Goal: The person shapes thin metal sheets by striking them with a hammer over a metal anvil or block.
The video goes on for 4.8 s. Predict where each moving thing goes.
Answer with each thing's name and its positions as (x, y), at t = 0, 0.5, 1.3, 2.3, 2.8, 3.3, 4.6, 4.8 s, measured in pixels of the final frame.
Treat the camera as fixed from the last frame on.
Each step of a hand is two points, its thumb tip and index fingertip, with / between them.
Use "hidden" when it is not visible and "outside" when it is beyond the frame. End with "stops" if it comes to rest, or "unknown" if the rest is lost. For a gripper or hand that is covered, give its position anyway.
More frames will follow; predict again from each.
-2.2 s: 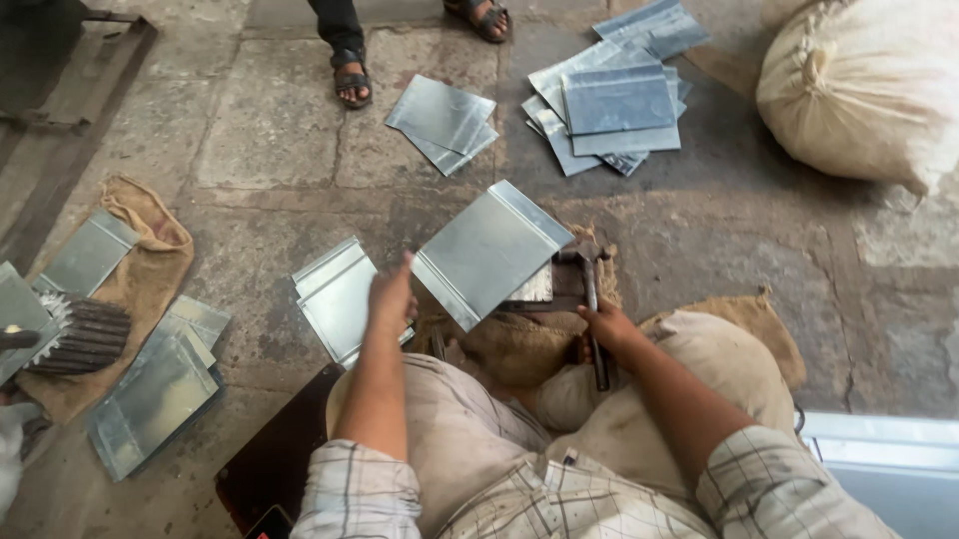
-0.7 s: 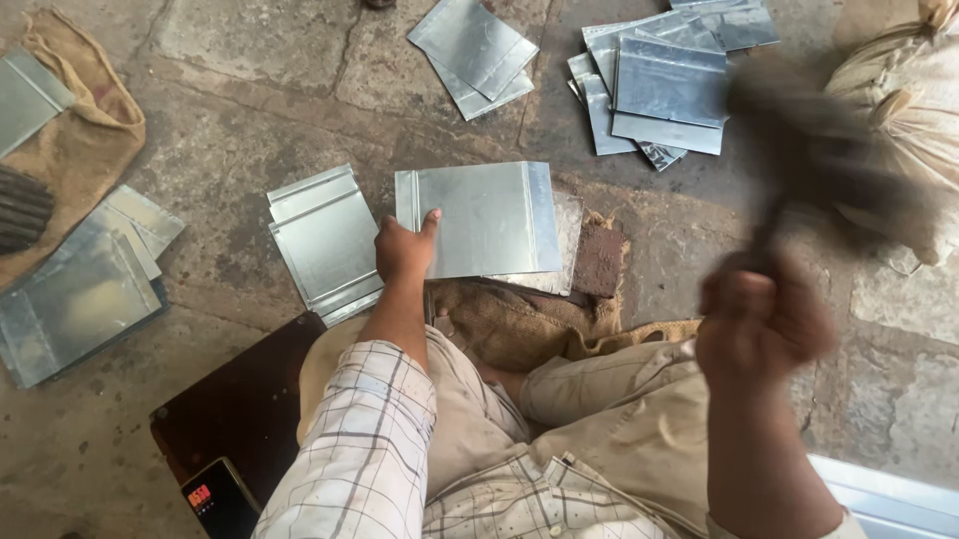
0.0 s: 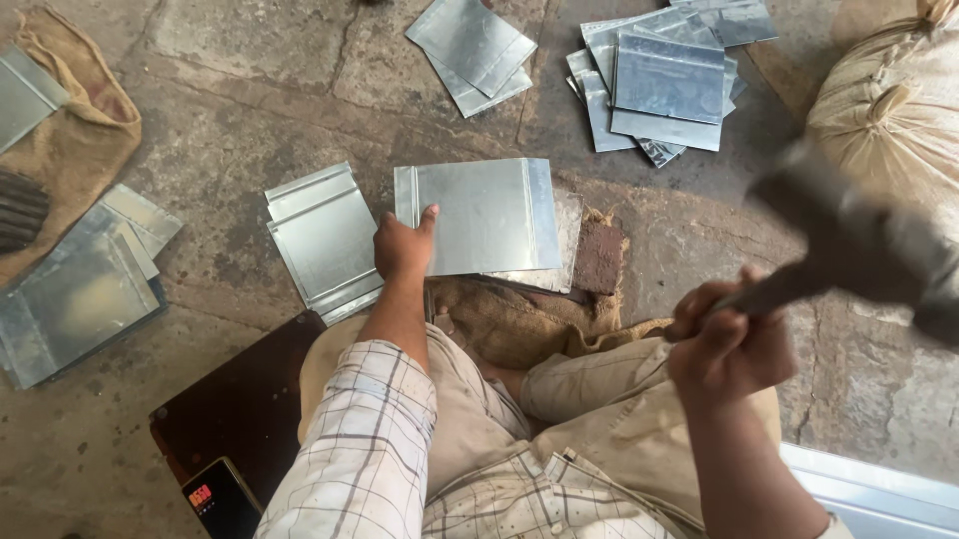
metal hammer: (809, 274) (659, 266) (599, 273) (836, 185) (613, 206) (576, 258) (594, 247) (610, 187)
right hand: (711, 320)/(705, 296) (635, 307)/(635, 297) (614, 297)/(614, 285) (762, 280)/(762, 239) (632, 263)/(641, 239) (595, 286)/(597, 265) (605, 271)/(604, 256) (620, 247)/(631, 223)

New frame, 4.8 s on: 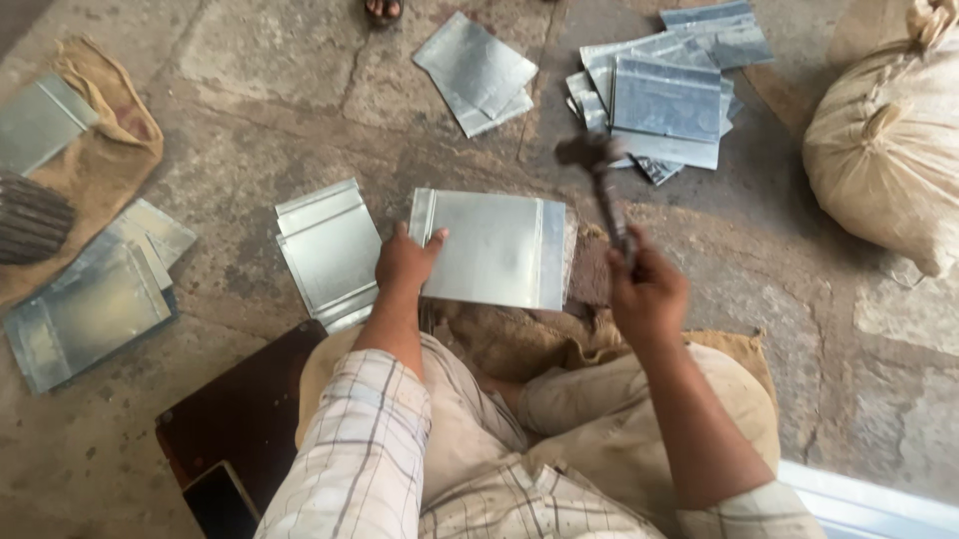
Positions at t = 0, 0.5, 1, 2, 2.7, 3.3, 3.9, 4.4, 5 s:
metal hammer: (607, 202) (570, 264) (713, 262) (637, 184) (603, 211) (634, 215) (570, 258) (571, 284) (605, 317)
galvanized metal sheet with creased edges: (487, 249) (488, 250) (486, 256) (487, 258) (483, 258) (484, 249) (479, 243) (472, 234) (474, 229)
left hand: (448, 235)/(399, 224) (448, 234)/(398, 224) (446, 239)/(401, 230) (443, 241)/(398, 232) (439, 243)/(393, 233) (439, 233)/(396, 231) (430, 226)/(394, 229) (420, 221)/(388, 228) (412, 217)/(409, 220)
right hand: (617, 261)/(628, 237) (581, 282)/(592, 261) (647, 277)/(652, 259) (631, 241)/(638, 221) (594, 249)/(598, 235) (617, 258)/(626, 238) (579, 292)/(585, 268) (580, 316)/(587, 288) (585, 326)/(588, 326)

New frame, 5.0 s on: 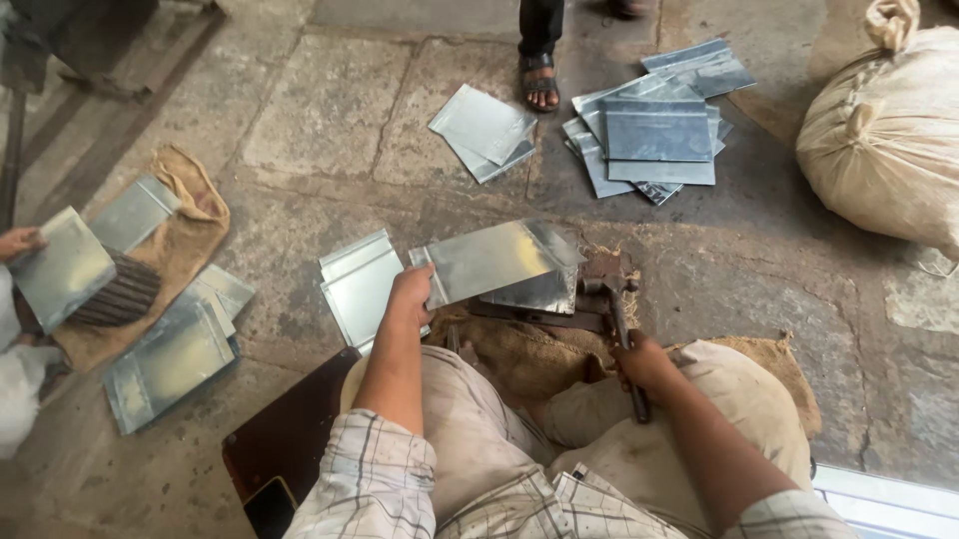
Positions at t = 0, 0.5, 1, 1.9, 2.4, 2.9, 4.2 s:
metal hammer: (620, 329) (596, 349) (596, 349) (600, 338) (650, 304) (626, 299) (636, 293)
galvanized metal sheet with creased edges: (491, 262) (512, 271) (561, 252) (490, 271) (495, 256) stops
left hand: (434, 256)/(433, 260) (437, 261)/(449, 260) (526, 247)/(512, 233) (433, 249)/(415, 264) (445, 250)/(424, 262) stops
right hand: (607, 345)/(611, 345) (602, 311)/(639, 269) (594, 286)/(587, 271) (602, 319)/(600, 323) (647, 318)/(651, 310) (619, 304)/(624, 314) (629, 293)/(622, 309)

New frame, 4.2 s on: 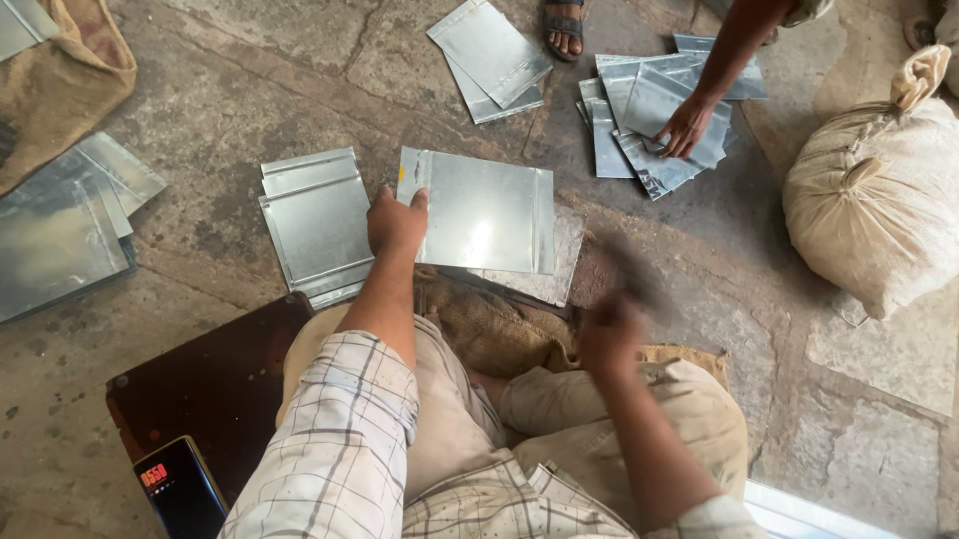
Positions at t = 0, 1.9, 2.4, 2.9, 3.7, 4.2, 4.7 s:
metal hammer: (622, 296) (824, 339) (852, 273) (608, 253) (862, 254) (611, 230) (565, 271)
galvanized metal sheet with creased edges: (475, 210) (481, 225) (482, 231) (482, 238) (473, 241) stops
left hand: (425, 191)/(392, 194) (433, 199)/(401, 199) (436, 202)/(400, 195) (436, 207)/(400, 195) stops
right hand: (610, 291)/(598, 305) (753, 280)/(747, 283) (786, 259)/(782, 259) (609, 287)/(611, 284) (735, 249)/(750, 255) (607, 272)/(608, 266) (576, 285)/(584, 275)

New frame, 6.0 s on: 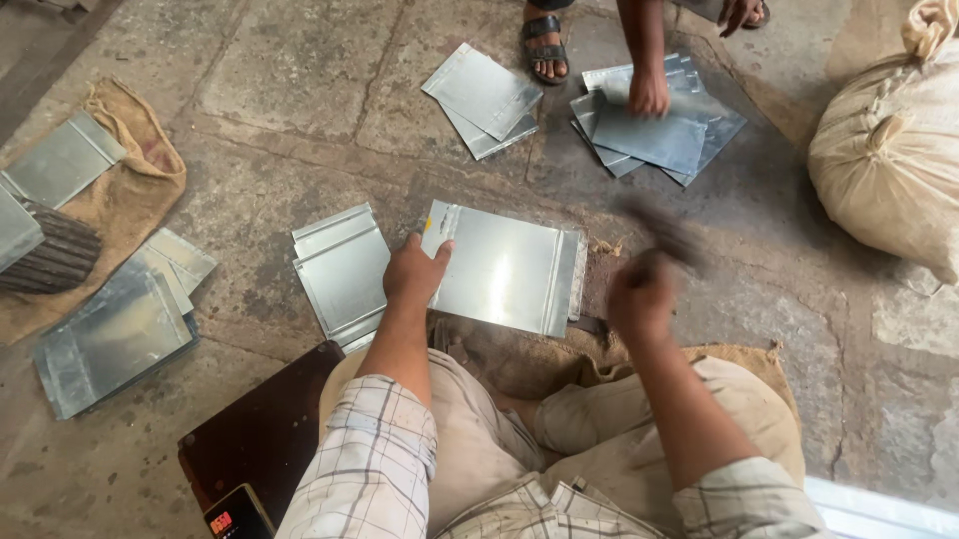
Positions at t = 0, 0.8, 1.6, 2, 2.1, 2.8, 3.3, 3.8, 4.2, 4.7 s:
metal hammer: (652, 258) (590, 246) (620, 331) (620, 330) (621, 329) (681, 271) (680, 321) (895, 359) (595, 290) (644, 308)
galvanized metal sheet with creased edges: (498, 268) (497, 268) (489, 231) (501, 262) (504, 258) (484, 239) (488, 247) stops
left hand: (452, 244)/(419, 243) (451, 245)/(416, 241) (432, 234)/(438, 231) (423, 255)/(430, 220) (428, 249)/(423, 222) (449, 232)/(413, 244) (457, 237)/(415, 255) stops
right hand: (633, 264)/(637, 262) (597, 276)/(607, 253) (602, 324)/(601, 333) (598, 326)/(597, 335) (599, 326)/(598, 335) (677, 301)/(680, 301) (653, 336)/(658, 330) (839, 329)/(834, 329) (611, 329)/(612, 316) (628, 322)/(623, 317)

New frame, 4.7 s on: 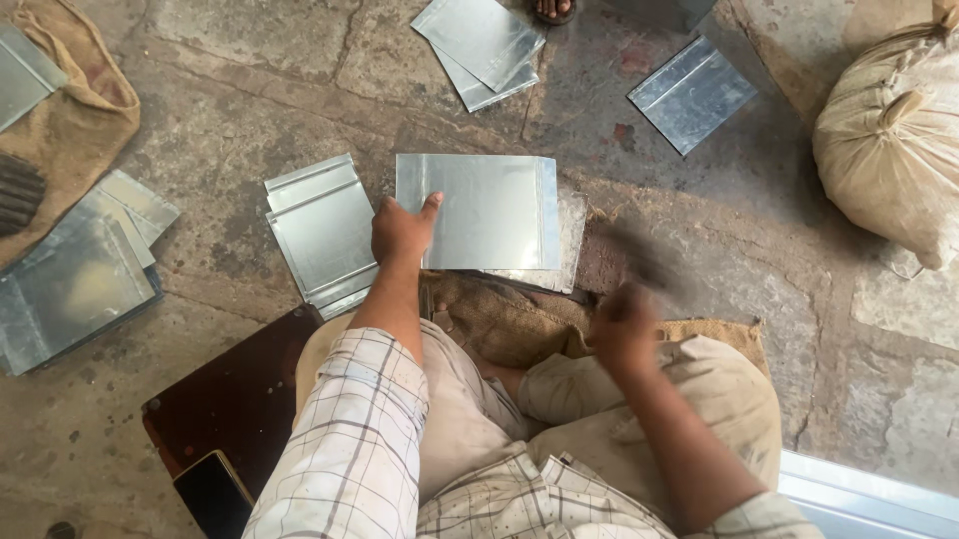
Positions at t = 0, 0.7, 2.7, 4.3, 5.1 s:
metal hammer: (637, 281) (626, 276) (597, 271) (828, 187) (883, 238)
right hand: (620, 296)/(615, 290) (612, 281)/(611, 287) (597, 290)/(596, 295) (784, 239)/(740, 258) (824, 278)/(770, 250)

